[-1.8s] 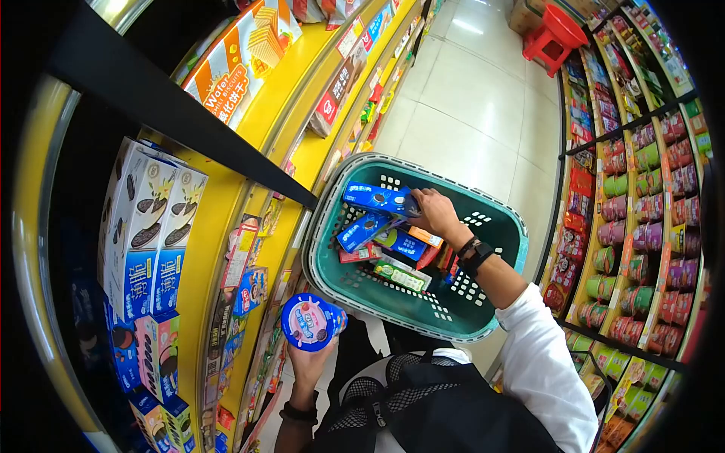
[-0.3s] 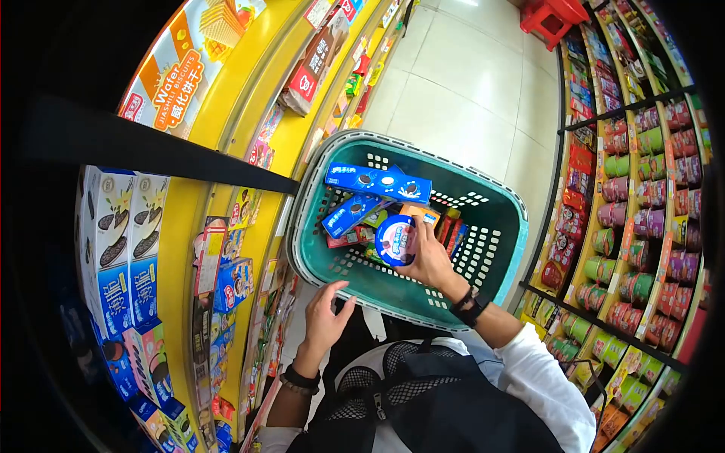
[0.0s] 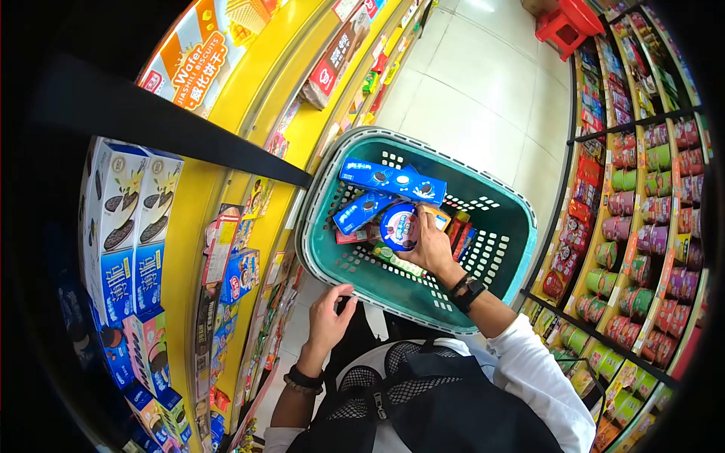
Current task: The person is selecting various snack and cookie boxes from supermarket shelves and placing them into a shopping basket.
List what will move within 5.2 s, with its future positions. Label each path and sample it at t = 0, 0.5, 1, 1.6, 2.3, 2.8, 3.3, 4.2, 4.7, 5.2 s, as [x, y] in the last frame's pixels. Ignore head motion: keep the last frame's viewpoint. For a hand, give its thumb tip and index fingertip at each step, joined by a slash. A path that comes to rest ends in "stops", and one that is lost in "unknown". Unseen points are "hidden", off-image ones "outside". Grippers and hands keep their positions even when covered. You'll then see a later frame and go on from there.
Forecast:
blue Oreo cup with pink lid: [400, 226] [389, 227] [385, 228] [385, 229] [386, 227] [383, 231] [378, 246] stops
left hand: [355, 299]/[349, 287] [345, 302]/[340, 291] [341, 306]/[337, 296] [339, 311]/[335, 302] [336, 314]/[331, 306] [326, 322]/[321, 313] [302, 377]/[296, 373] [262, 451]/[260, 448] outside/[228, 452] [220, 438]/[216, 438]
right hand: [398, 252]/[423, 203] [388, 250]/[413, 203] [386, 255]/[409, 203] [386, 255]/[408, 206] [388, 253]/[411, 204] [392, 258]/[408, 218] [306, 389]/[303, 378] [252, 452]/[249, 448] outside outside

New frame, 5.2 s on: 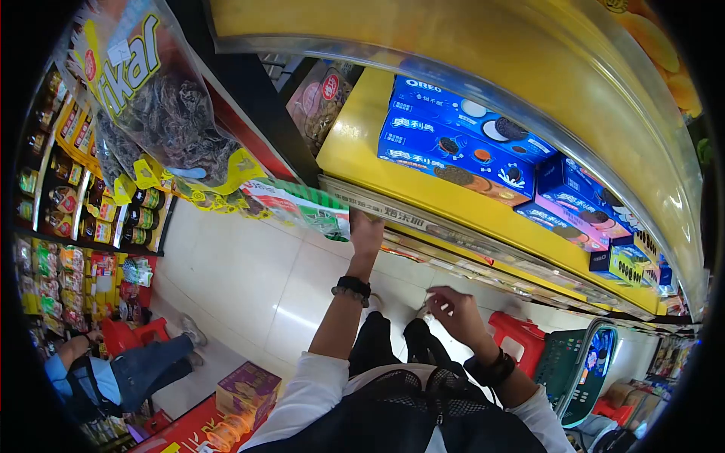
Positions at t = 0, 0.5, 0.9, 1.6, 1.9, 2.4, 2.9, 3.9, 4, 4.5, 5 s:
blue Oreo cup with brown lid: hidden hidden hidden hidden [411, 238] [441, 261] [499, 292] [639, 391] [640, 394] [628, 407] [623, 390]
blue Oreo cup with white lid: hidden hidden hidden hidden hidden hidden [379, 239] [557, 328] [568, 330] [591, 334] [591, 342]
left hand: [382, 212]/[365, 197] [384, 209]/[370, 196] [383, 208]/[373, 198] [387, 218]/[376, 203] [380, 214]/[362, 201] [383, 206]/[372, 192] [406, 246]/[392, 230] [546, 354]/[554, 334] [557, 353]/[564, 335] [580, 354]/[586, 340] [582, 362]/[587, 346]
right hand: [432, 305]/[430, 292] [404, 244]/[416, 226] [400, 229]/[407, 211] [451, 214]/[432, 204] [421, 261]/[436, 230] [434, 290]/[457, 246] [451, 315]/[477, 272] [586, 389]/[599, 379] [590, 394]/[599, 387] [593, 413]/[592, 416] [582, 389]/[590, 386]

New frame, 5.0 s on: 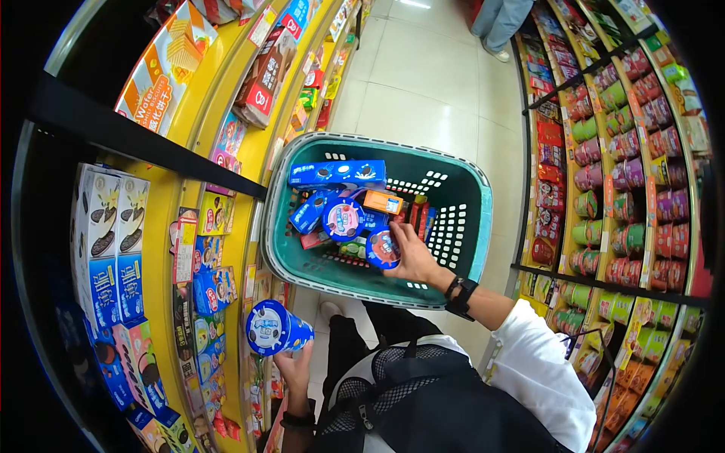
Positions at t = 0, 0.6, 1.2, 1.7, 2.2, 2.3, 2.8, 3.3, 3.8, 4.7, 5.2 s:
blue Oreo cup with pink lid: [343, 219] [343, 219] [343, 219] [343, 219] [343, 219] [343, 219] [334, 244] [335, 222] [338, 220] stops
blue Oreo cup with brown lid: [384, 248] [371, 254] [374, 252] [378, 259] [373, 258] [372, 257] [364, 256] stops
blue Oreo cup with white lid: [276, 328] [270, 326] [269, 326] [270, 322] [268, 322] [267, 321] [264, 321] [262, 318] [264, 319] [268, 342] [260, 409]
left hand: [309, 343]/[286, 330] [303, 339]/[283, 328] [300, 339]/[282, 330] [301, 336]/[281, 327] [299, 336]/[278, 326] [298, 336]/[277, 326] [295, 335]/[274, 325] [293, 333]/[273, 323] [295, 334]/[274, 324] [298, 355]/[283, 347] [288, 425]/[259, 416]
right hand: [387, 270]/[396, 223] [377, 275]/[373, 225] [381, 279]/[380, 227] [382, 267]/[385, 234] [367, 267]/[377, 224] [360, 262]/[369, 217] [345, 240]/[352, 226] [352, 216]/[357, 213] [353, 213]/[367, 208] [353, 296]/[345, 278] [289, 427]/[270, 404]

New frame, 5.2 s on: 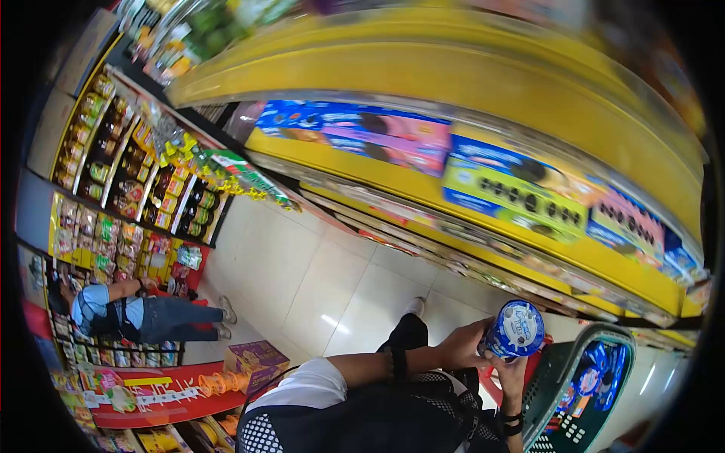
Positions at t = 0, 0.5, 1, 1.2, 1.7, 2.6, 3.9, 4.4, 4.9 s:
blue Oreo cup with white lid: [515, 330] [406, 281] [382, 262] [361, 260] [389, 309] outside outside stops
blue Oreo cup with white lid: hidden hidden hidden hidden [329, 231] [556, 411] [572, 451] [536, 445] [532, 435]
left hand: [491, 359]/[498, 319] [325, 198]/[311, 193] [298, 174]/[304, 167] [311, 178]/[318, 172] [332, 254]/[334, 228] [542, 432]/[568, 403] outside/[591, 448] [529, 448]/[553, 445] [524, 438]/[549, 435]
right hand: [487, 358]/[508, 334] [388, 307]/[402, 285] [364, 288]/[379, 265] [339, 283]/[364, 260] [356, 327]/[387, 305] outside/[535, 443] outside stops

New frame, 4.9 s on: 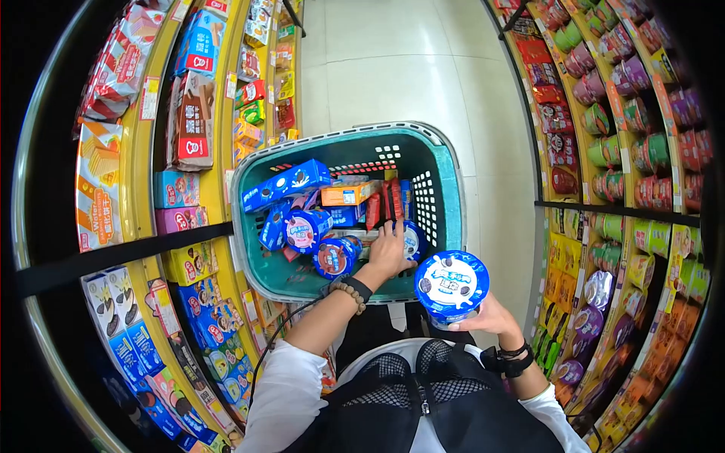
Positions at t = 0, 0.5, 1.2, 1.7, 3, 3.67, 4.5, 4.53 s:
blue Oreo cup with pink lid: [305, 229] [305, 229] [305, 229] [303, 231] [271, 280] [322, 398] outside outside
blue Oreo cup with white lid: [451, 288] [448, 282] [441, 274] [419, 275] [398, 295] [352, 381] [321, 444] [321, 446]
blue Oreo cup with white lid: [408, 241] [407, 246] [393, 247] stops
left hand: [411, 263]/[398, 218] [409, 255]/[400, 218] [330, 262]/[315, 246] [306, 250]/[275, 231] [273, 313]/[224, 293] [326, 433]/[283, 421] outside outside
right hand: [450, 329]/[449, 278] [444, 322]/[445, 273] [433, 319]/[438, 267] [414, 319]/[417, 268] [404, 341]/[395, 285] [378, 409]/[348, 371] outside/[321, 439] outside/[321, 441]

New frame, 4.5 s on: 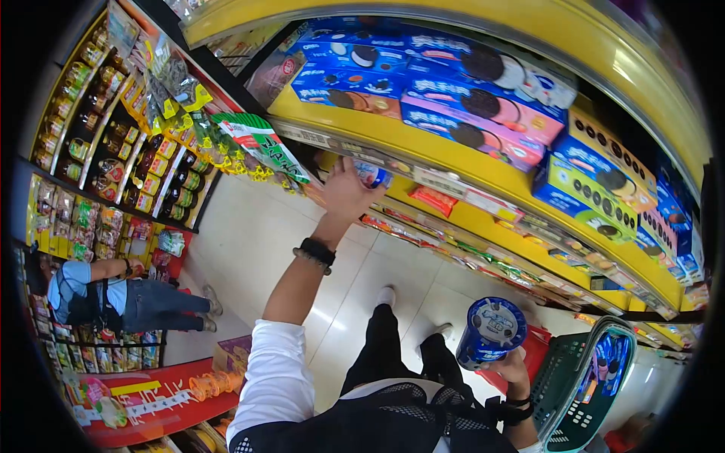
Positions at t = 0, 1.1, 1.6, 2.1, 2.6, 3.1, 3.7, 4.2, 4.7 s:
blue Oreo cup with white lid: [492, 331] [380, 244] [351, 230] [321, 163] [332, 170] hidden hidden hidden hidden
left hand: [380, 186]/[355, 155] [389, 181]/[390, 158] [344, 262]/[353, 233] [340, 175]/[331, 160] [346, 165]/[333, 154] [344, 179]/[327, 163] [432, 282]/[432, 272] [571, 340]/[569, 335] [586, 354]/[587, 349]
right hand: [477, 368]/[491, 327] [358, 278]/[377, 245] [336, 261]/[374, 227] [344, 285]/[353, 277] [351, 283]/[359, 276] [371, 291]/[378, 285] [565, 382]/[562, 379] [570, 405]/[573, 409] [550, 411]/[561, 412]

